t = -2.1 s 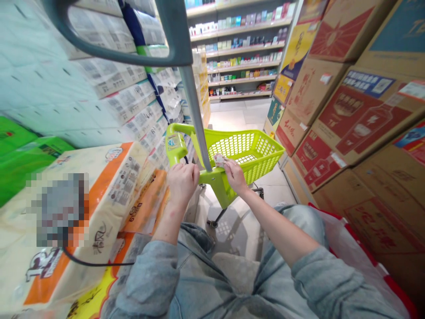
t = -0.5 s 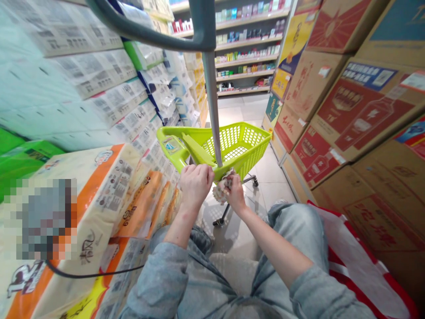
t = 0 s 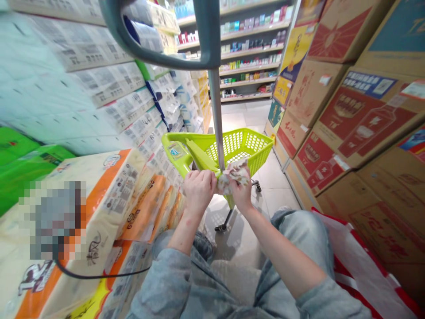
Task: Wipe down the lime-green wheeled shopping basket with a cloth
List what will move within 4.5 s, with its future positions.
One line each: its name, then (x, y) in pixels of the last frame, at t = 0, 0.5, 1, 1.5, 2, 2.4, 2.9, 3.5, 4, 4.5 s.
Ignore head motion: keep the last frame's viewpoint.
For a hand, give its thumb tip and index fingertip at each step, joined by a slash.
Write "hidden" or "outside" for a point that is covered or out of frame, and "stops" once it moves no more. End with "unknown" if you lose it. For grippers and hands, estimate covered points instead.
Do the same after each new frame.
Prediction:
patterned white cloth: (234, 176) (229, 174) (222, 161) (220, 161) (220, 131) (217, 115) (225, 156) (234, 180) (237, 187) (248, 188)
left hand: (213, 175)/(212, 179) (207, 173)/(210, 169) (205, 171)/(208, 173) (203, 173)/(207, 175) (205, 175)/(210, 177) (203, 175)/(209, 177) (203, 174)/(208, 175) (205, 172)/(210, 173) (206, 173)/(210, 174) (215, 172)/(218, 174)
right hand: (227, 175)/(229, 171) (228, 164)/(223, 171) (219, 155)/(215, 160) (213, 151)/(217, 160) (224, 103)/(213, 128) (205, 86)/(213, 109) (213, 150)/(216, 150) (222, 180)/(222, 175) (223, 187)/(223, 176) (240, 186)/(233, 184)

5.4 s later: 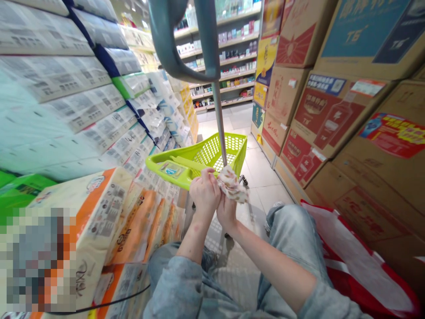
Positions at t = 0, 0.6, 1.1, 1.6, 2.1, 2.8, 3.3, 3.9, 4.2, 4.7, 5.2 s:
lime-green wheeled shopping basket: (203, 162) (200, 165) (200, 164) (199, 166) (204, 165) (211, 167) (213, 166) (213, 168) stops
patterned white cloth: (232, 184) (233, 176) (230, 173) (237, 167) (208, 166) (230, 164) (222, 167) (225, 164) (221, 176) (224, 172) (218, 176)
left hand: (212, 175)/(213, 173) (205, 177)/(209, 173) (210, 186)/(209, 191) (200, 181)/(195, 170) (203, 180)/(200, 170) (196, 174)/(196, 167) (201, 174)/(197, 170) (195, 173)/(191, 185) (200, 174)/(196, 185) (196, 177)/(195, 187) (193, 176)/(191, 185)
right hand: (221, 191)/(217, 180) (226, 181)/(220, 178) (222, 179)/(219, 180) (231, 176)/(229, 178) (210, 178)/(210, 171) (228, 172)/(233, 173) (221, 174)/(223, 162) (226, 162)/(228, 163) (212, 163)/(216, 164) (222, 162)/(224, 165) (211, 162)/(216, 167)

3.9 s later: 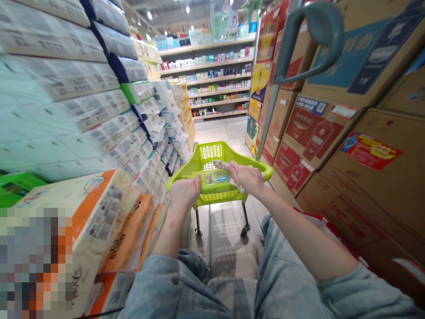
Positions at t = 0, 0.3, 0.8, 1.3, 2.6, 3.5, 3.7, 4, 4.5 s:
patterned white cloth: (227, 169) (223, 180) (225, 177) (219, 181) (240, 172) (230, 180) (226, 179) (230, 175) (256, 169)
left hand: (199, 176)/(193, 189) (204, 177)/(198, 188) (199, 180)/(197, 190) (197, 179)/(193, 188) (203, 181)/(198, 191) (203, 183)/(198, 193) stops
right hand: (228, 167)/(230, 169) (216, 167)/(218, 169) (225, 167)/(226, 170) (213, 166)/(217, 172) (246, 169)/(243, 166) (225, 166)/(229, 173) (224, 167)/(228, 174) (219, 181)/(216, 172) (261, 169)/(258, 169)

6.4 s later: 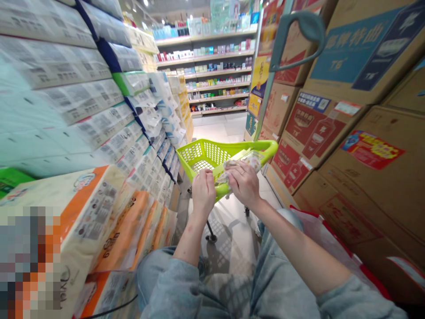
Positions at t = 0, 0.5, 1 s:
patterned white cloth: (242, 164) (244, 164) (241, 181)
right hand: (230, 174)/(225, 173) (227, 177)/(232, 184) (231, 185)/(226, 183)

